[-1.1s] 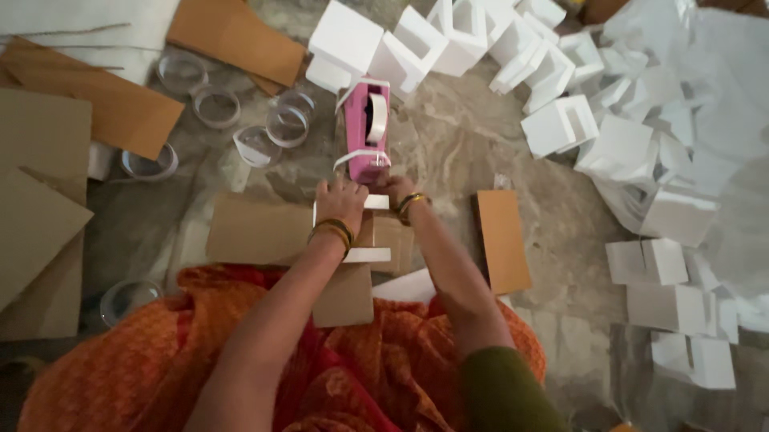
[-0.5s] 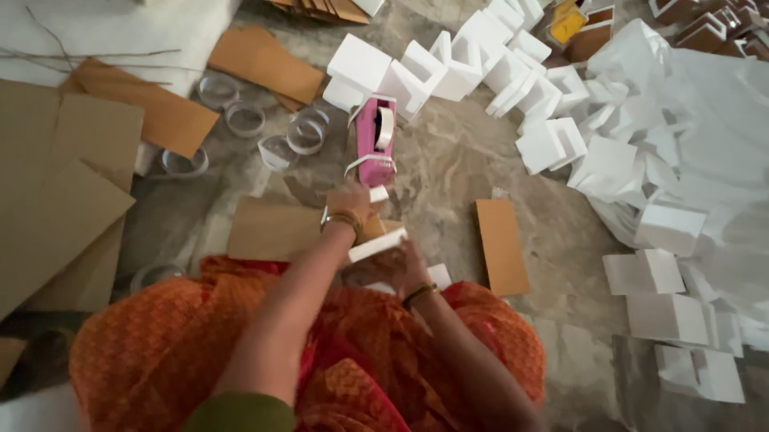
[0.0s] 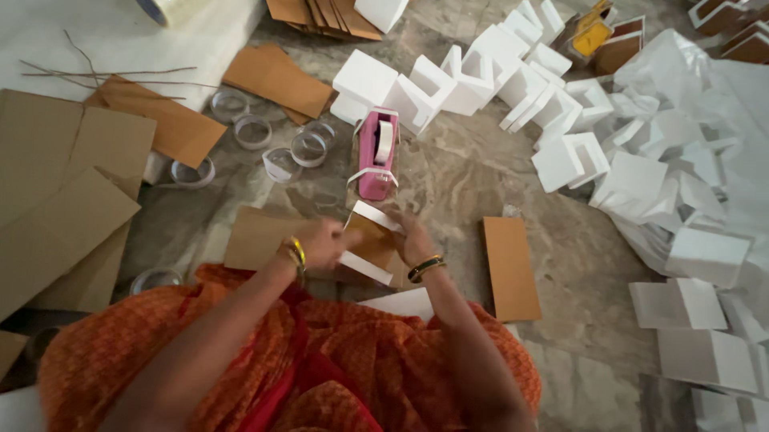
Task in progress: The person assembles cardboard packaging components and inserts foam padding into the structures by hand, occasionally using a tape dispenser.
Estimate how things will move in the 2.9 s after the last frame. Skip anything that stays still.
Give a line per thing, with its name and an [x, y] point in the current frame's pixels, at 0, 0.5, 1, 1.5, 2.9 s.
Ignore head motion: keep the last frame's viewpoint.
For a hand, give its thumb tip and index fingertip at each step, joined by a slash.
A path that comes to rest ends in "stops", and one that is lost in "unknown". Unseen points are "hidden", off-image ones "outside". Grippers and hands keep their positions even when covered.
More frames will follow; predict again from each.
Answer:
white U-shaped foam piece with brown cardboard lining: [369, 242] [366, 238] [355, 230] [349, 232] [365, 250]
left hand: [355, 235]/[340, 242] [364, 210]/[356, 193] [354, 218]/[359, 192] [353, 215]/[355, 194] [365, 214]/[370, 207]
right hand: [387, 230]/[382, 210] [386, 219]/[389, 187] [390, 185]/[392, 175] [385, 216]/[380, 219] [386, 220]/[382, 211]

